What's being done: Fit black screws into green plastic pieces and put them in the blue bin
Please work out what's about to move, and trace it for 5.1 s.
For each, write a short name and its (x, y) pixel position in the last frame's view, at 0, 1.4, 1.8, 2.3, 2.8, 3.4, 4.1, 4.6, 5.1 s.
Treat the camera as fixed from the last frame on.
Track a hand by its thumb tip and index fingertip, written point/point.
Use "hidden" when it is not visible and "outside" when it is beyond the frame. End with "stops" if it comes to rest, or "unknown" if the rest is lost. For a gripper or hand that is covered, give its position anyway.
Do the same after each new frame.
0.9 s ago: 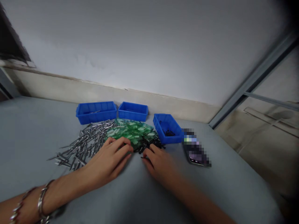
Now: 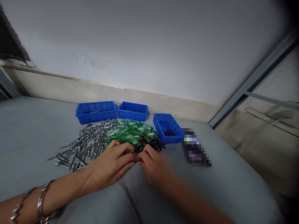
left hand: (130, 161)/(135, 163) (127, 158)/(133, 160) (128, 159)/(135, 158) (128, 160)/(134, 159) (129, 162)/(129, 166) (129, 162)/(131, 167) (129, 164)/(128, 167) (129, 163)/(127, 170) (129, 164)/(129, 169)
right hand: (139, 160)/(138, 162) (140, 157)/(139, 163) (141, 157)/(138, 163) (139, 159)/(137, 163) (138, 160)/(135, 164) (138, 161)/(134, 158) (138, 161)/(137, 166) stops

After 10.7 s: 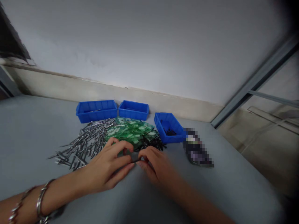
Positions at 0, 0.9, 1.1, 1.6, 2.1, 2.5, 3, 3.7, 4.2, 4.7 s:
small black screw: (138, 161) (138, 158) (150, 149) (170, 132) hidden hidden hidden hidden hidden hidden
left hand: (128, 161)/(131, 166) (131, 158)/(131, 160) (130, 156)/(132, 154) stops
right hand: (137, 160)/(138, 161) (141, 159)/(138, 161) (149, 150)/(146, 148) (170, 132)/(168, 129) (171, 133)/(170, 128) (146, 153)/(143, 148) (149, 151)/(145, 147) (154, 150)/(147, 147) (153, 153)/(149, 150) (157, 156)/(147, 151)

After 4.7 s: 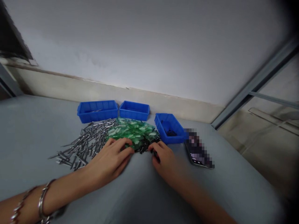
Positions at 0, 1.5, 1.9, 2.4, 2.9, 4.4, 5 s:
small black screw: (155, 153) (138, 165) (137, 162) stops
left hand: (129, 154)/(134, 154) (134, 165)/(136, 166) (131, 161)/(134, 164) (131, 160)/(134, 160) (130, 161)/(131, 166) (130, 159)/(135, 161) (131, 160)/(134, 162)
right hand: (157, 156)/(148, 152) (141, 162)/(142, 152) (140, 156)/(139, 160) (139, 160)/(140, 167) (137, 166)/(137, 166) (140, 158)/(138, 165) (141, 162)/(140, 162)

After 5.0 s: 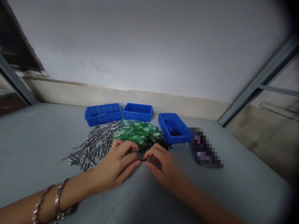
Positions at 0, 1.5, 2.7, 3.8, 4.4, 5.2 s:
small black screw: (143, 161) (143, 159) (142, 159) (144, 161) (143, 163) (142, 167)
left hand: (136, 160)/(139, 162) (135, 162)/(138, 164) (136, 163)/(140, 164) (136, 161)/(139, 165) (137, 160)/(134, 166) (134, 162)/(133, 168)
right hand: (146, 162)/(144, 162) (146, 160)/(143, 161) (146, 159)/(143, 161) (145, 161)/(144, 164) (145, 165)/(146, 169) (142, 172)/(144, 173)

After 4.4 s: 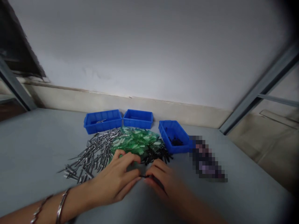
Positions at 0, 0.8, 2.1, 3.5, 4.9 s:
right hand: (146, 179)/(146, 184) (142, 187)/(144, 188) (143, 181)/(144, 184) (145, 181)/(148, 182) (146, 180)/(145, 181)

